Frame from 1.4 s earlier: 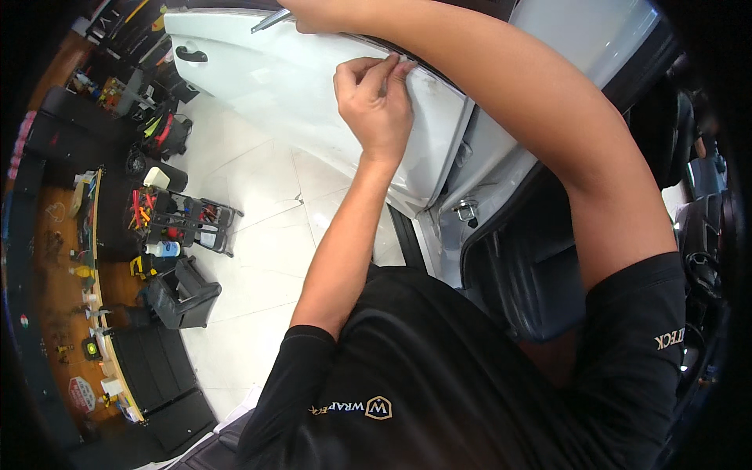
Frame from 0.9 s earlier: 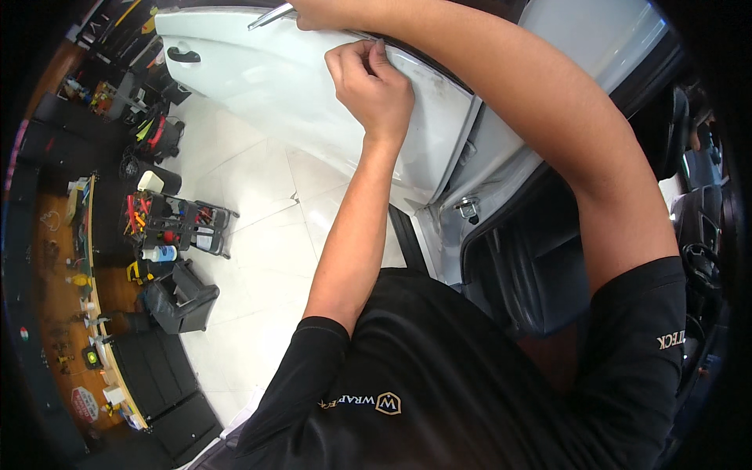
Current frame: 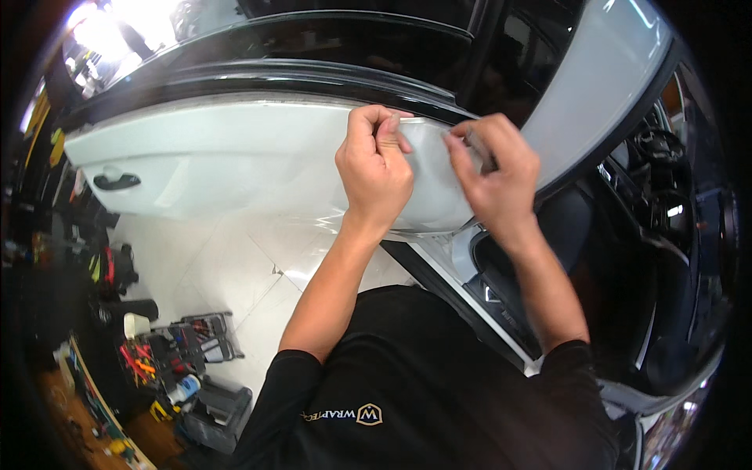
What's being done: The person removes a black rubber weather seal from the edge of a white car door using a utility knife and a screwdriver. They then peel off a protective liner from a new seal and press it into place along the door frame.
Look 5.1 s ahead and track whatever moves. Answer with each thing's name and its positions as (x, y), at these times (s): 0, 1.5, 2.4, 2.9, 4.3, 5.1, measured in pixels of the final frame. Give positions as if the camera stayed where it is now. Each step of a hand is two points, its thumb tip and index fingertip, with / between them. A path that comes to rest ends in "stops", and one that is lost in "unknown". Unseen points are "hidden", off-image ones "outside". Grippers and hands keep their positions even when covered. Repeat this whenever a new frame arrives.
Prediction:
silver utility knife: (478, 150) (402, 193) (220, 95) (234, 92) hidden hidden
long black window weather seal: (282, 85) (282, 85) (282, 85) (282, 85) (282, 85) (214, 89)
thin whitish film strip: (407, 121) (393, 134) (358, 126) (340, 120) hidden (367, 154)
left hand: (391, 117)/(394, 119) (399, 132)/(380, 103) (358, 126)/(331, 120) (338, 124)/(308, 123) (153, 354)/(156, 361) (137, 116)/(135, 81)
right hand: (453, 142)/(460, 124) (384, 144)/(394, 140) (270, 98)/(274, 73) (288, 94)/(292, 74) (232, 287)/(232, 274) (392, 120)/(395, 132)

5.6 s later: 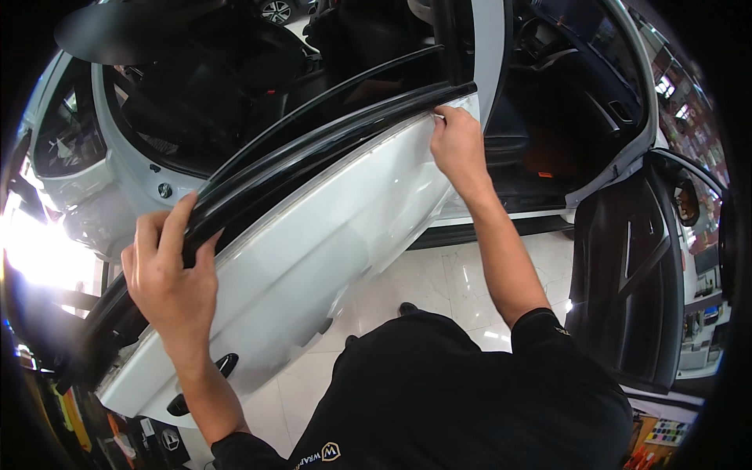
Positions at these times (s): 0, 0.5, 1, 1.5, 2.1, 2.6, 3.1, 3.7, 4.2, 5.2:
long black window weather seal: (235, 190) (230, 197) (229, 199) (225, 203) (225, 200) (228, 194) (230, 195) (219, 195) stops
thin whitish film strip: (436, 116) (437, 113) (431, 124) (415, 139) (395, 163) (368, 190) (324, 228) (235, 311) (203, 281) (309, 196)
left hand: (204, 236)/(187, 193) (209, 227)/(195, 189) (208, 231)/(196, 195) (209, 231)/(195, 195) (209, 230)/(197, 195) (211, 227)/(198, 190) (212, 228)/(199, 189) (250, 260)/(225, 191) (237, 255)/(234, 224) (240, 257)/(234, 232)
right hand: (437, 117)/(437, 110) (446, 114)/(442, 112) (439, 128)/(438, 127) (427, 149)/(423, 147) (403, 181)/(399, 177) (375, 214)/(371, 212) (332, 256)/(319, 254) (257, 341)/(239, 341) (219, 314)/(218, 310) (317, 201)/(318, 203)

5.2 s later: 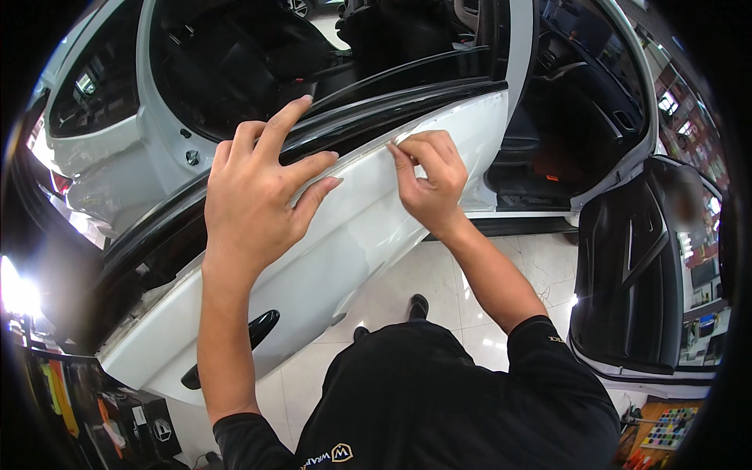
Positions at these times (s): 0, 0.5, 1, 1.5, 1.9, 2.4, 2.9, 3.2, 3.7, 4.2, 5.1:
long black window weather seal: (288, 141) (282, 145) (285, 144) (283, 146) (285, 145) (284, 146) (288, 149) (286, 154) (280, 151) (257, 171) (258, 187)
thin whitish film strip: (390, 143) (331, 196) (281, 216) (327, 202) (338, 185) (305, 205) (293, 224) (289, 224) (313, 188) (308, 226) (203, 327)
left hand: (329, 183)/(327, 158) (305, 199)/(331, 151) (313, 193)/(337, 158) (309, 188)/(314, 181) (321, 192)/(309, 180) (299, 190)/(331, 161) (310, 197)/(329, 174) (313, 204)/(315, 187) (314, 199)/(297, 188) (270, 214)/(280, 160) (250, 243)/(240, 231)
right hand: (395, 150)/(400, 149) (331, 206)/(334, 204) (285, 235)/(284, 226) (390, 150)/(393, 142) (369, 160)/(367, 155) (322, 207)/(318, 199) (278, 259)/(273, 253) (297, 258)/(279, 243) (331, 183)/(332, 173) (314, 210)/(310, 206) (223, 324)/(207, 315)

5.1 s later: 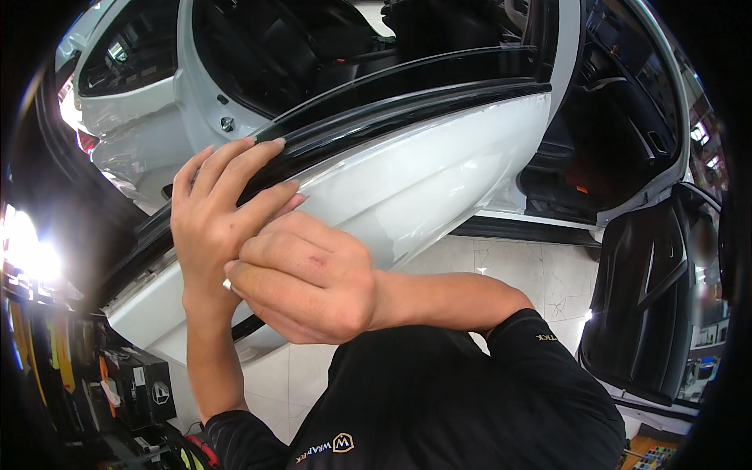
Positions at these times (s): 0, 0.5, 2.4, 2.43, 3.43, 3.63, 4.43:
long black window weather seal: (294, 157) (263, 181) (281, 178) (281, 178) (281, 178) (281, 178) (263, 193)
thin whitish film strip: (228, 284) (236, 282) (216, 456) (227, 447) hidden hidden hidden
left hand: (290, 203)/(281, 189) (234, 236)/(228, 225) (203, 457)/(208, 450) (216, 442)/(221, 439) (272, 248)/(262, 243) (267, 219)/(251, 216) (254, 218)/(245, 222)
right hand: (251, 283)/(238, 269) (328, 199)/(325, 183) (210, 414)/(206, 406) (227, 402)/(225, 396) (382, 250)/(377, 243) (385, 181)/(368, 151) (372, 132)/(353, 106)

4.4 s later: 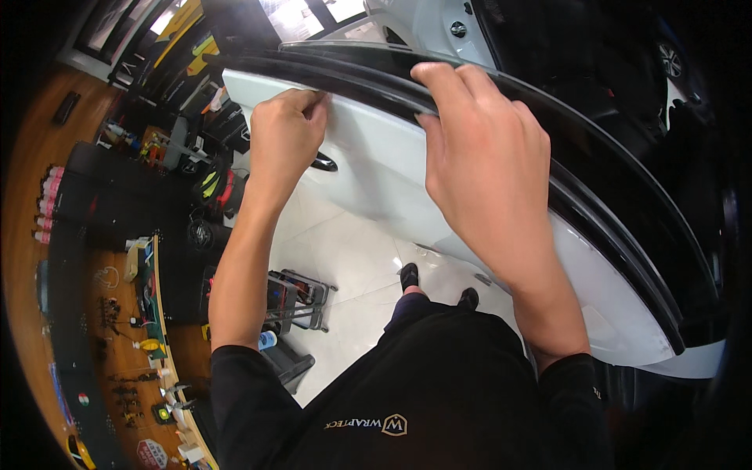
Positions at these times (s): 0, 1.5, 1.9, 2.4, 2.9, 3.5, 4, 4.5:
long black window weather seal: (411, 96) (389, 99) (394, 94) (398, 92) (398, 92) (405, 88) stops
right hand: (438, 120)/(425, 79) (445, 104)/(443, 85) (440, 107)/(440, 83) (442, 106)/(439, 83) (444, 107)/(441, 84) (445, 108)/(441, 83) (439, 107)/(439, 85) (436, 109)/(438, 82)

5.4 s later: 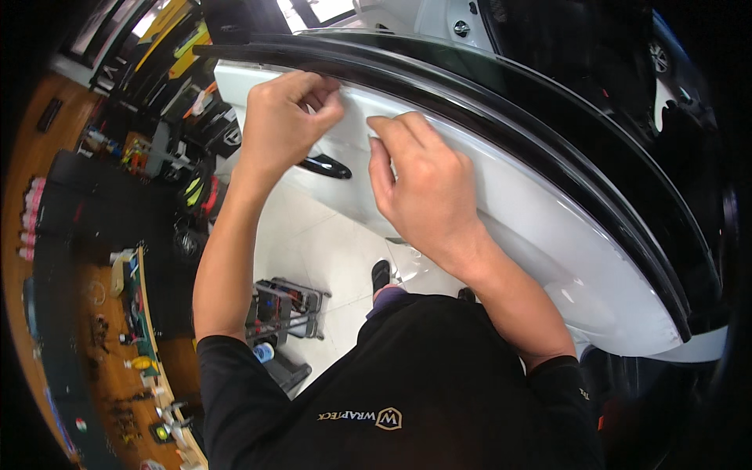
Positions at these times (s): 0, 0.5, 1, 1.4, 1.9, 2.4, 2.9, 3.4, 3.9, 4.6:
thin whitish film strip: hidden (365, 94) (346, 86) (311, 90) (268, 105) (261, 92) (230, 89) (218, 92) (226, 98) (249, 92)
left hand: (334, 96)/(333, 83) (353, 98)/(363, 89) (336, 92)/(344, 83) (324, 107)/(322, 90) (298, 97)/(296, 89) (239, 96)/(238, 93) (205, 101)/(206, 96) (226, 105)/(227, 90) (274, 93)/(270, 78) (234, 93)/(237, 91)
right hand: (377, 152)/(379, 136) (371, 102)/(369, 95) (353, 95)/(351, 90) (315, 96)/(309, 90) (274, 114)/(271, 100) (314, 101)/(310, 85) (266, 84)/(255, 77) (233, 92)/(221, 83) (201, 120)/(190, 105) (287, 87)/(282, 78)

